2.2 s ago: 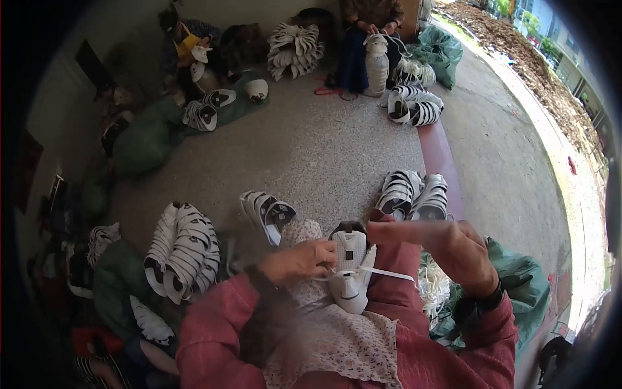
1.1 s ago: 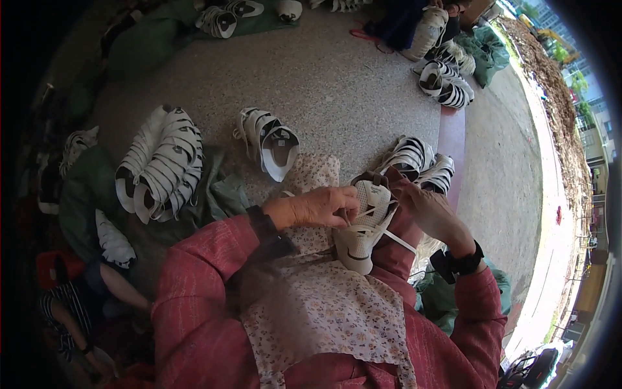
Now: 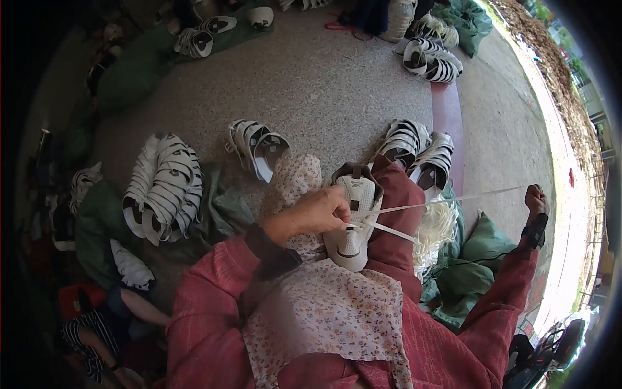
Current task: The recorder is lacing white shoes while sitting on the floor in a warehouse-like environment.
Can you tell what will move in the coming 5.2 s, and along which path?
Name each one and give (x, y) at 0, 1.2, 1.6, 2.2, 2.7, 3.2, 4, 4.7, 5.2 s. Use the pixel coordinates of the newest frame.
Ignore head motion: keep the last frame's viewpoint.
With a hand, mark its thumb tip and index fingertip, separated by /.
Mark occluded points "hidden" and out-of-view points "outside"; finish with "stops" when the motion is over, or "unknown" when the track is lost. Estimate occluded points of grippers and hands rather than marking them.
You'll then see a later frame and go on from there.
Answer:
white shoelace: (374, 214) (374, 214) (372, 219) (383, 209) (381, 210) (383, 210) (353, 216) (357, 217) (371, 226)
left hand: (343, 229)/(344, 223) (334, 211)/(348, 195) (337, 227)/(341, 207) (340, 221)/(339, 209) (361, 228)/(364, 218) (384, 242)/(383, 239) (207, 183)/(226, 181) (344, 192)/(347, 183) (369, 213)/(372, 205)
right hand: (541, 190)/(541, 194) (507, 192)/(503, 185) (521, 188)/(518, 186) (601, 154)/(597, 142) (534, 174)/(528, 170) (502, 213)/(499, 208) (502, 227)/(501, 224) (400, 204)/(400, 201) (383, 224)/(379, 224)

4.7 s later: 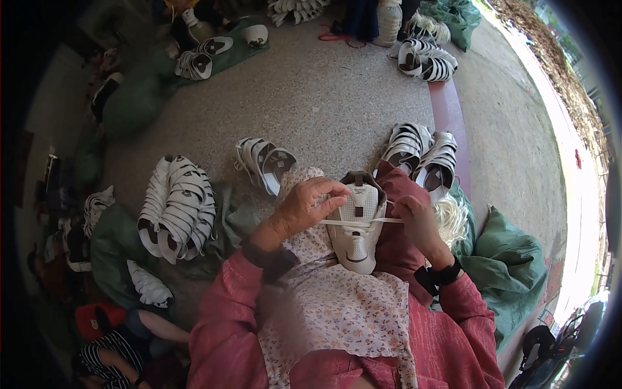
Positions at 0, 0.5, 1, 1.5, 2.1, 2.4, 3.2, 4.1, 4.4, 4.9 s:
white shoelace: (360, 224) (374, 231) (373, 232) (375, 230) (354, 215) (352, 216) (335, 217) (358, 223) (355, 223) (340, 227)
left hand: (343, 201)/(345, 193) (370, 218)/(372, 211) (370, 221)/(372, 215) (373, 221)/(374, 216) (208, 129)/(203, 133) (164, 166)/(162, 169) (279, 200)/(295, 202) (178, 219)/(181, 214) (215, 200)/(227, 199) (332, 220)/(328, 219)
right hand: (400, 206)/(400, 203) (385, 228)/(382, 228) (383, 223)/(380, 228) (384, 224)/(385, 205) (382, 218)/(382, 207) (387, 214)/(381, 198) (370, 211)/(371, 209) (488, 232)/(485, 226) (437, 217)/(434, 219) (350, 226)/(347, 224)

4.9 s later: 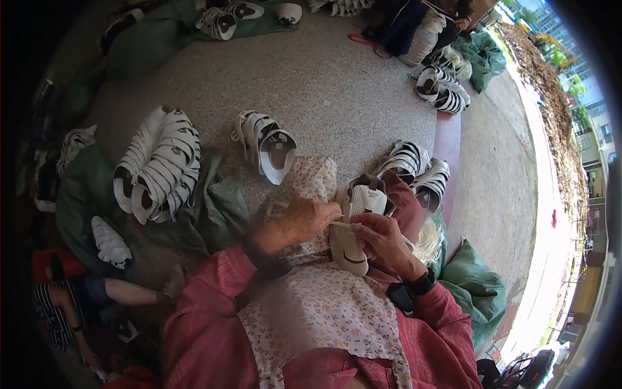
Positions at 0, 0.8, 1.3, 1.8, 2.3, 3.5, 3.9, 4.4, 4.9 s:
white shoelace: (344, 225) (347, 227) (348, 226) (379, 222) (381, 223) (425, 233) (368, 219) (367, 224) (364, 226)
left hand: (336, 216)/(332, 215) (346, 207)/(344, 198) (340, 217)/(341, 204) (345, 233)/(345, 220) (346, 232)/(344, 222) outside/(312, 20) (143, 141)/(158, 142) (357, 213)/(354, 207) (364, 220)/(360, 217)
right hand: (357, 227)/(351, 224) (357, 231)/(351, 224) (351, 216)/(348, 210) (436, 194)/(422, 195) (480, 176)/(479, 176) (427, 209)/(414, 215) (397, 233)/(390, 244) (495, 259)/(493, 259) (477, 262)/(476, 251)

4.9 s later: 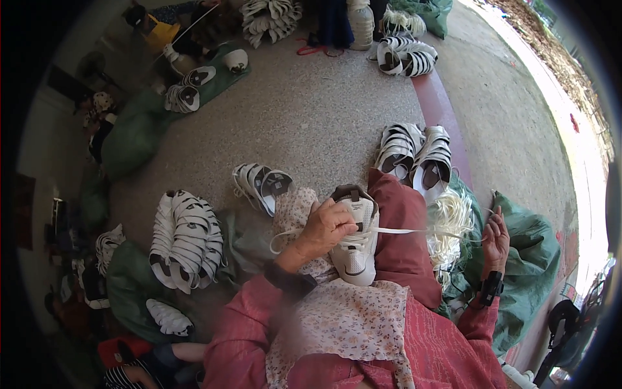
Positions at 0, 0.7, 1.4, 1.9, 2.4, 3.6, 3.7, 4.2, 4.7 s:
white shoelace: (373, 230) (354, 234) (342, 231) (387, 219) (366, 226) (356, 237) stops
left hand: (352, 231)/(349, 230) (344, 223)/(342, 219) (351, 211)/(354, 197) (347, 211)/(351, 198) (349, 231)/(350, 202) (351, 230)/(356, 208) (352, 228)/(358, 206) (348, 233)/(351, 199) (349, 232)/(347, 193)
right hand: (503, 218)/(497, 207) (375, 222)/(371, 219) (377, 230)/(376, 227) (474, 203)/(469, 204) (377, 235)/(372, 229) (367, 233)/(364, 229) (365, 231)/(361, 227) (366, 228)/(364, 224) (368, 226)/(369, 224)

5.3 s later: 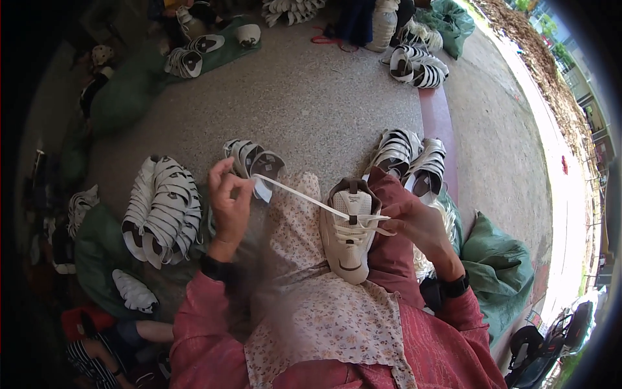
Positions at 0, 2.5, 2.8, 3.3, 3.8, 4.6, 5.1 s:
white sneaker upper: (350, 230) (344, 230) (341, 229) (340, 230) (342, 230) (337, 227) (345, 229)
white shoelace: (348, 218) (358, 219) (364, 223) (360, 229) (366, 229) (345, 208) (339, 223)
left hand: (252, 182)/(245, 186) (362, 213)/(363, 205) (362, 216)/(363, 212) (361, 221)/(363, 217) (359, 222)/(361, 216) (218, 96)/(213, 97) (308, 249)/(312, 247)
right hand: (392, 220)/(388, 214) (448, 212)/(444, 210) (384, 223)/(382, 216) (374, 227)/(371, 226) (374, 223)/(374, 203) (373, 218)/(369, 208) (366, 212)/(375, 210)

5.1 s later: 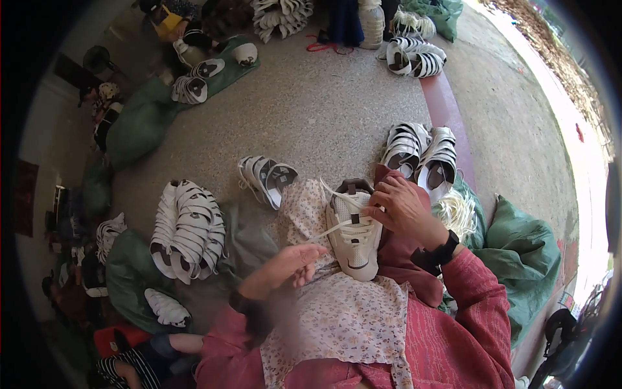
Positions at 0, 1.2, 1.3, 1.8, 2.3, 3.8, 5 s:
white shoelace: (344, 224) (350, 225) (347, 224) (346, 226) (331, 221) (343, 231) (369, 217)
left hand: (316, 251)/(323, 249) (214, 233)/(218, 226) (217, 232)/(221, 223) (198, 244)/(199, 238) (211, 223)/(224, 224) (333, 211)/(331, 195) (339, 234)/(336, 229)
right hand: (368, 211)/(378, 207) (476, 198)/(472, 200) (432, 195)/(430, 196) (379, 212)/(384, 197) (358, 213)/(354, 206) (349, 218)/(348, 212) (431, 145)/(429, 151)

